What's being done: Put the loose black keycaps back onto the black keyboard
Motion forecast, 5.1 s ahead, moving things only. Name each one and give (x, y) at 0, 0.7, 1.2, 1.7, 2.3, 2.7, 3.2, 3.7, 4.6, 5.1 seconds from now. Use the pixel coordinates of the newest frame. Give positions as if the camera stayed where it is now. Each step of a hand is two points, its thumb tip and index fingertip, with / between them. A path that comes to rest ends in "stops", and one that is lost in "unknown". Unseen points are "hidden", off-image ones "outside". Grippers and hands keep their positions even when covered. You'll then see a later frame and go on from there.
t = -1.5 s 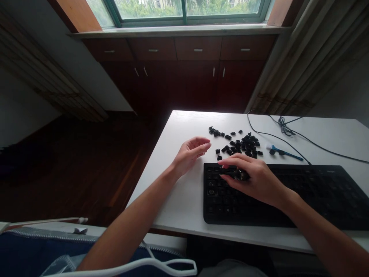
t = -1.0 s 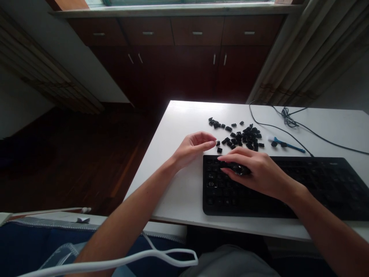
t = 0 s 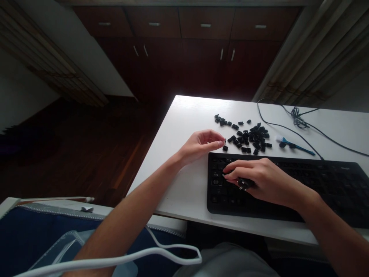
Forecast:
dark keycap puller with metal prongs: (246, 183) (246, 179) (245, 181) (292, 160) (307, 162) (274, 223) (276, 223) (273, 143) (258, 145) (281, 127)
black keycap: (224, 141) (224, 141) (224, 141) (224, 141) (224, 141) (224, 141) (224, 141) (224, 141) (215, 134) (209, 130)
left hand: (225, 144)/(225, 141) (216, 143)/(221, 142) (216, 143)/(220, 142) (212, 138)/(216, 137) (210, 135)/(213, 132) (225, 145)/(223, 137) (218, 130)/(223, 129) (225, 145)/(223, 141) (234, 140)/(238, 134) (255, 145)/(258, 134)
right hand: (241, 182)/(230, 183) (234, 178)/(227, 177) (237, 180)/(227, 179) (254, 149)/(275, 181) (271, 161)/(288, 181) (259, 219)/(269, 219) (259, 212)/(275, 214) (260, 147)/(258, 146) (252, 148)/(250, 148) (265, 133)/(251, 135)

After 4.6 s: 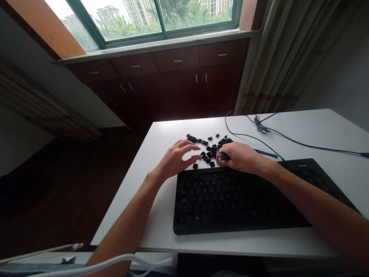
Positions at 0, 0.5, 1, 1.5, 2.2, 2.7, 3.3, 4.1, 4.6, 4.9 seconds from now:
dark keycap puller with metal prongs: (224, 157) (230, 141) (229, 143) (227, 148) (228, 156) (250, 163) (250, 175) (257, 149) (263, 128) (247, 151)
black keycap: hidden (212, 152) (210, 154) (207, 158) (214, 160) (231, 165) (232, 171) hidden hidden hidden
left hand: (200, 157)/(202, 150) (213, 160)/(213, 150) (211, 160)/(212, 150) (213, 162)/(211, 153) (210, 165)/(215, 158) (211, 164)/(215, 159) (208, 160)/(210, 158) (204, 157)/(206, 155) (206, 158)/(207, 156) (207, 160)/(207, 158)
right hand: (218, 162)/(219, 161) (215, 149)/(211, 151) (214, 153)/(209, 152) (213, 162)/(210, 158) (216, 164)/(213, 158) (237, 168)/(230, 165) (243, 177)/(235, 175) (248, 140)/(265, 167) (240, 129)/(252, 142) (237, 156)/(233, 153)

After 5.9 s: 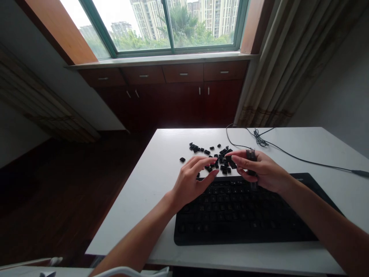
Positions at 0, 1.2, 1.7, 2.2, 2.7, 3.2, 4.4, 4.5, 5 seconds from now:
dark keycap puller with metal prongs: (251, 160) (245, 174) (263, 160) (266, 156) (266, 165) (271, 176) (266, 184) (266, 186) (261, 172)
black keycap: hidden (228, 171) (247, 148) (247, 161) (245, 169) (247, 176) (243, 178) (243, 179) hidden
left hand: (215, 173)/(218, 160) (215, 171)/(216, 160) (199, 159)/(199, 153) (229, 172)/(229, 162) (248, 174)/(246, 168) (247, 176)/(244, 175) (241, 179)/(244, 180) (241, 179)/(244, 180) (223, 160)/(228, 152)
right hand: (234, 159)/(227, 158) (230, 166)/(224, 164) (250, 146)/(248, 143) (248, 163)/(243, 159) (253, 172)/(242, 166) (254, 181)/(247, 175) (254, 186)/(250, 186) (254, 186)/(250, 186) (278, 141)/(295, 166)

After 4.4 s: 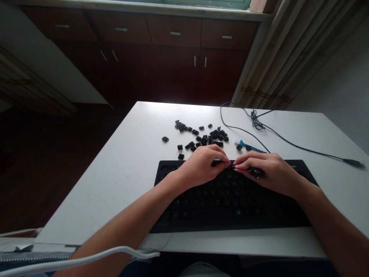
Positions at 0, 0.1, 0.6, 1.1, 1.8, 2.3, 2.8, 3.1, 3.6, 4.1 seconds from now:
dark keycap puller with metal prongs: (257, 172) (256, 173) (256, 160) (279, 139) (243, 158) (257, 150) (258, 151) (253, 153) (318, 175) (359, 188)
black keycap: hidden hidden hidden (209, 144) (220, 145) (230, 145) (227, 146) (230, 147) (286, 165) (318, 166)
left hand: (230, 165)/(233, 166) (230, 165)/(233, 166) (211, 143)/(219, 134) (217, 149)/(223, 137) (232, 151)/(240, 149) (231, 154)/(235, 139) (230, 153)/(228, 143) (230, 154)/(228, 145) (232, 162)/(232, 159) (231, 161)/(231, 153)
right hand: (243, 173)/(239, 173) (243, 174)/(239, 173) (290, 119)/(305, 154) (247, 133)/(254, 149) (231, 159)/(222, 147) (236, 150)/(227, 149) (234, 154)/(231, 140) (231, 154)/(230, 144) (292, 174)/(289, 162) (330, 169)/(307, 158)

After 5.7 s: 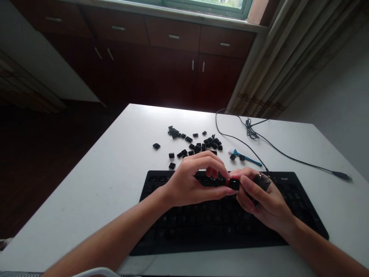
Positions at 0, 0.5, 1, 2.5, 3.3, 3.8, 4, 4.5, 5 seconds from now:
dark keycap puller with metal prongs: (262, 182) (259, 184) (258, 185) (250, 191) (209, 226) (208, 229) stops
black keycap: (234, 184) (233, 186) (232, 188) hidden (164, 241) (170, 248) (171, 249) (173, 243) (174, 242)
left hand: (232, 195)/(230, 178) (231, 197)/(230, 180) (233, 201)/(231, 183) (192, 216)/(205, 200) (146, 258)/(169, 232) (156, 267)/(175, 240) (158, 268)/(179, 240) (162, 269)/(178, 238) (161, 269)/(176, 236)
right hand: (242, 180)/(231, 179) (239, 181)/(230, 180) (237, 181)/(230, 180) (227, 191)/(218, 186) (174, 267)/(175, 258) (175, 268)/(176, 257) (176, 267)/(177, 262) outside/(177, 266) (175, 272)/(178, 270)

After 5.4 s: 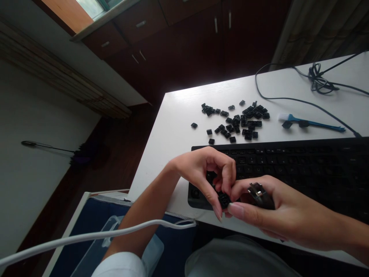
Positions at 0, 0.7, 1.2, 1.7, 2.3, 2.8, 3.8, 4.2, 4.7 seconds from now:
dark keycap puller with metal prongs: (261, 197) (271, 175) (271, 170) (275, 157) (290, 171) outside outside outside outside
black keycap: (224, 200) (235, 172) (238, 163) (243, 153) (255, 160) outside outside outside outside
left hand: (215, 222)/(222, 195) (234, 186)/(237, 168) (235, 171)/(245, 161) (236, 159)/(247, 150) (242, 163)/(256, 156) (246, 164)/(258, 160) (241, 163)/(255, 160) (241, 162)/(252, 161) (238, 157)/(249, 155)
right hand: (229, 223)/(232, 220) (238, 173)/(237, 179) (236, 189)/(244, 173) (244, 172)/(249, 157) (260, 172)/(262, 159) outside outside outside outside

